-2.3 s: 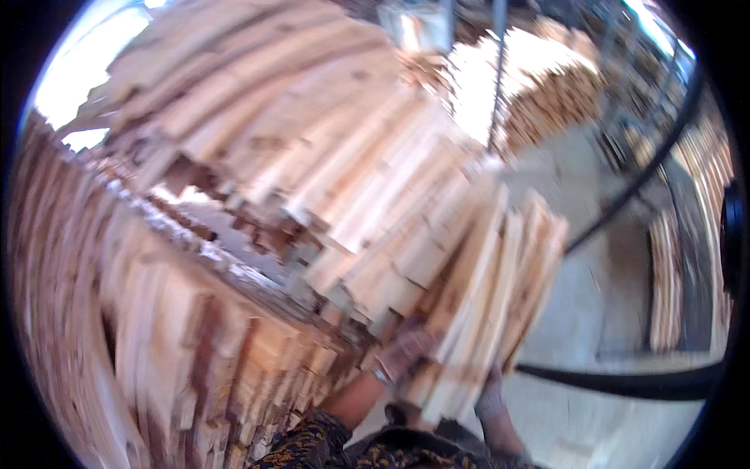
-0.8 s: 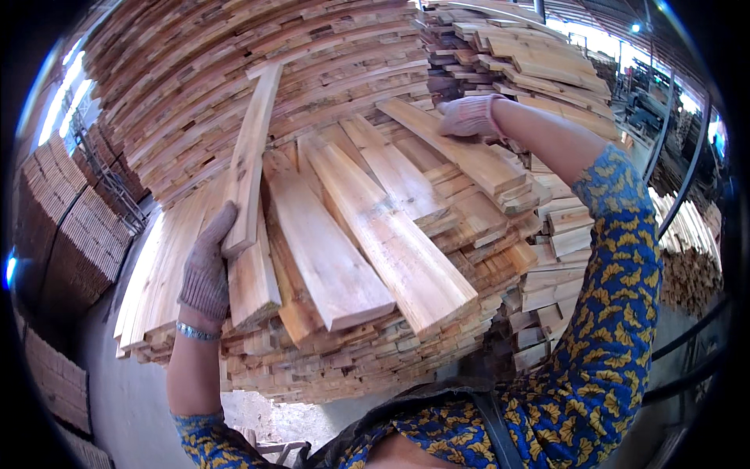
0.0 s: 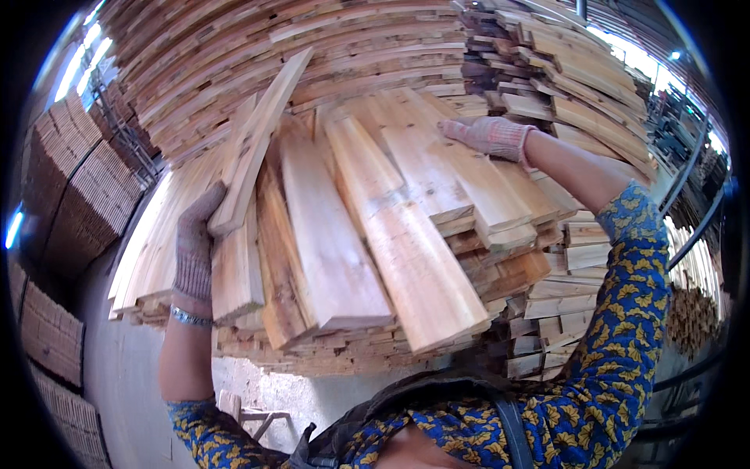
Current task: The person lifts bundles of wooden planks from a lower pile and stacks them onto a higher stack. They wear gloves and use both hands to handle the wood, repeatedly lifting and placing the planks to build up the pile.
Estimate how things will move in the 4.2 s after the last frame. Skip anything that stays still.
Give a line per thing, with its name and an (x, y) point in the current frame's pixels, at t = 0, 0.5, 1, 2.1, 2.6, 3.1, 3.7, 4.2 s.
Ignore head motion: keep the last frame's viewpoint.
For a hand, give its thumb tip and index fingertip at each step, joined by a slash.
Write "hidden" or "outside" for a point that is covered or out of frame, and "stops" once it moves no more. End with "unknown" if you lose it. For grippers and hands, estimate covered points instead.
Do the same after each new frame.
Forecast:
bundle of wide wooden planks: (352, 217) (316, 219) (306, 191) (277, 215) (269, 209) (233, 88) (466, 99) (490, 150)
left hand: (209, 186)/(227, 184) (180, 199)/(207, 180) (177, 209)/(195, 188) (210, 189)/(233, 188) (205, 174)/(223, 156) (209, 79)/(187, 46) (297, 156)/(298, 134) (308, 171)/(302, 158)
right hand: (442, 133)/(454, 120) (329, 161)/(337, 140) (308, 143)/(313, 143) (480, 130)/(476, 127) (203, 98)/(225, 107) (213, 76)/(249, 8) (407, 30)/(424, 27) (497, 104)/(500, 114)

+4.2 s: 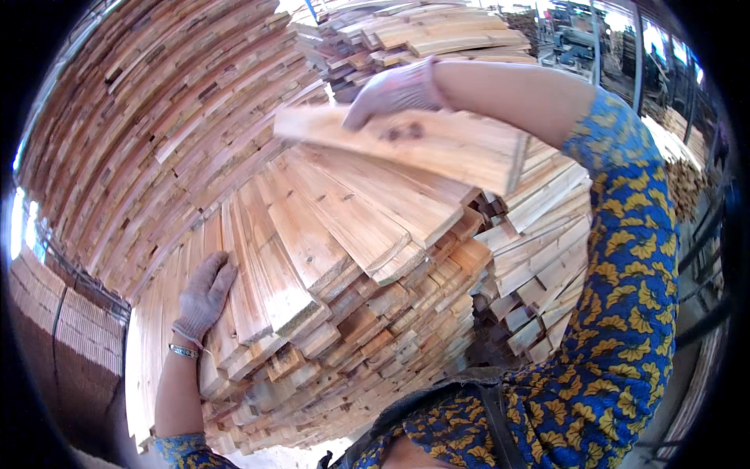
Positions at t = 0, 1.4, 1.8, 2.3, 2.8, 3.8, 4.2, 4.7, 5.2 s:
bundle of wide wooden planks: (381, 170) (365, 197) (379, 187) (399, 206) (303, 218) stops
left hand: (229, 271)/(224, 258) (225, 261)/(222, 254) (270, 349)/(230, 315) (259, 363)/(215, 329) (335, 362)/(284, 317) (320, 317)/(270, 292) (385, 366)/(371, 341) (488, 362)/(499, 346) (547, 354)/(550, 348)
right hand: (353, 130)/(365, 135) (365, 134)/(384, 136) (381, 127)/(388, 129) (387, 134)/(383, 120) (420, 259)/(385, 201) (411, 317)/(438, 264) (597, 315)/(620, 322) (589, 327)/(608, 333) (585, 333)/(603, 344)

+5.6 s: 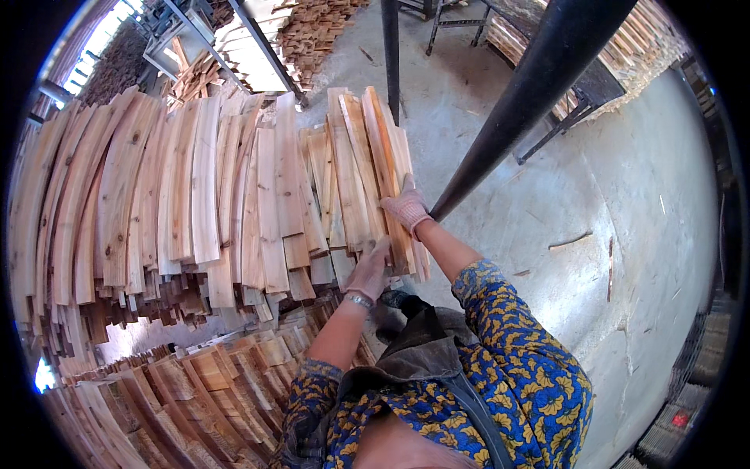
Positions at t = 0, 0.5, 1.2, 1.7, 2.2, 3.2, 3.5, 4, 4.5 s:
narrow orange-edged planks: (388, 176) (319, 274) (286, 264) (209, 262) hidden hidden hidden outside outside
narrow pale wooden planks: (361, 170) (361, 170) (381, 181) (201, 219) hidden hidden outside outside (147, 464)
left hand: (392, 252)/(382, 234) (337, 279)/(336, 271) (326, 292)/(315, 279) (294, 299)/(270, 266) unknown
right hand: (384, 201)/(409, 179) (340, 283)/(340, 253) (382, 197)/(403, 180) (305, 258)/(305, 186) unknown

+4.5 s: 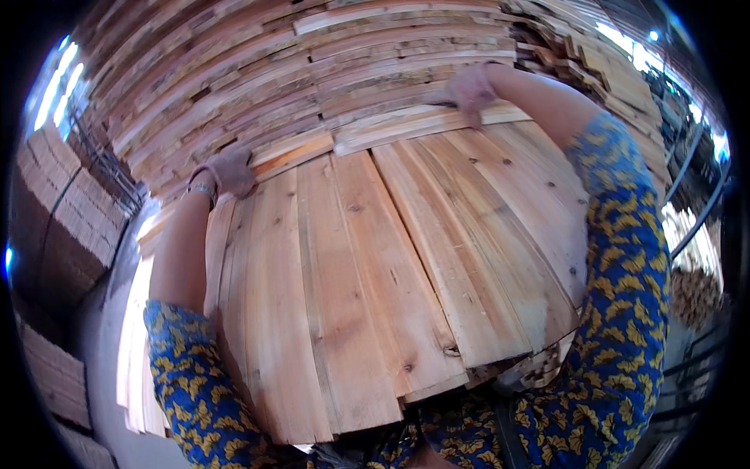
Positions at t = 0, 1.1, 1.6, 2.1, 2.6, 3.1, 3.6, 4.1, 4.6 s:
narrow orange-edged planks: (240, 176) (217, 180) stops
narrow pale wooden planks: (434, 121) (464, 94) stops
pair of tan wooden planks: hidden (625, 370) (620, 371) (612, 389) (616, 334) (639, 313) (682, 287) (654, 213) (255, 150)
pair of pale wooden planks: hidden hidden hidden hidden (624, 365) (624, 355) (698, 273) hidden (513, 91)
left hand: (249, 179)/(248, 165) (361, 155)/(369, 115) (512, 423)/(532, 395) (603, 380)/(597, 370) (582, 364)/(580, 344) (597, 371)/(596, 347) (664, 360)/(659, 297) unknown
right hand: (488, 127)/(431, 105) (577, 386)/(590, 391) (589, 378)/(605, 391) (587, 386)/(590, 394) (601, 368)/(615, 370) (600, 371)/(618, 373) (612, 389)/(622, 350) unknown

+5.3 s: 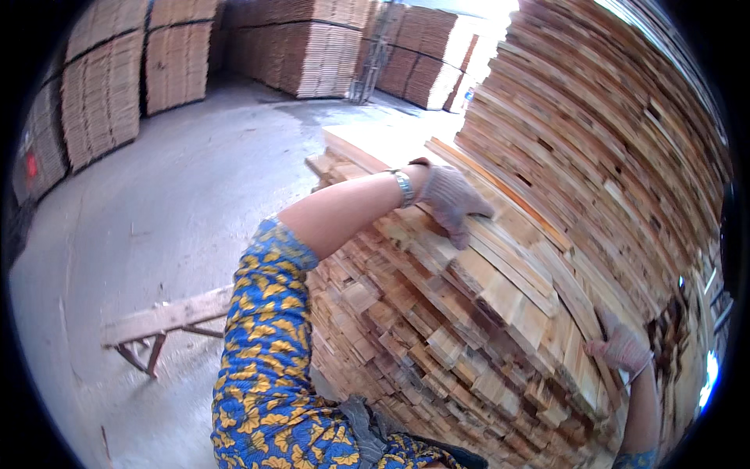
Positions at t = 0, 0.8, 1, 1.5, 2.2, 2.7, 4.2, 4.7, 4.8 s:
pair of tan wooden planks: (451, 223) (473, 229) (470, 232) (468, 220) (452, 211) stops
pair of pale wooden planks: (586, 322) (616, 342) (609, 351) (577, 350) (609, 389) (619, 366) hidden hidden hidden
left hand: (457, 248)/(485, 214) (450, 234)/(484, 204) (447, 235)/(481, 203) (456, 240)/(475, 199) (484, 385)/(521, 368) (604, 373)/(623, 337) outside outside outside
right hand: (587, 347)/(601, 305) (622, 387)/(627, 326) (621, 395)/(626, 333) (597, 397)/(599, 343) (485, 461)/(499, 456) outside outside outside outside

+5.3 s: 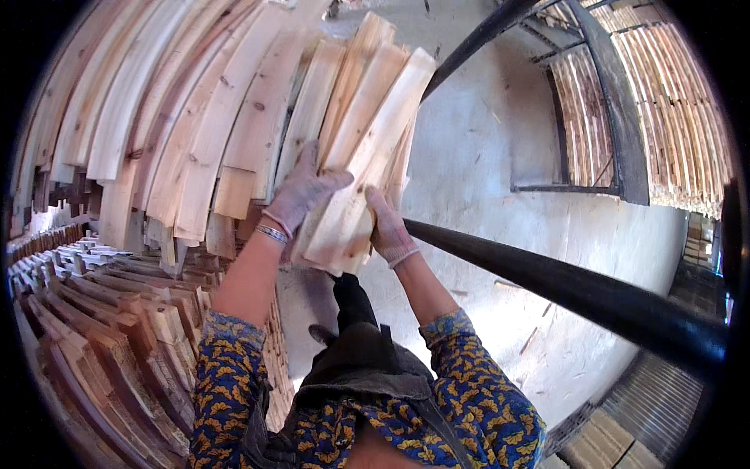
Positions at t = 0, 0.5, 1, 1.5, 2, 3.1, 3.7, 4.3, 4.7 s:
bundle of light wooden planks: (357, 152) (341, 284) hidden hidden hidden hidden hidden hidden hidden
left hand: (351, 177)/(325, 143) (331, 292)/(324, 257) outside/(140, 379) unknown
right hand: (372, 189)/(363, 185) (362, 277)/(357, 262) (338, 253)/(298, 202) unknown

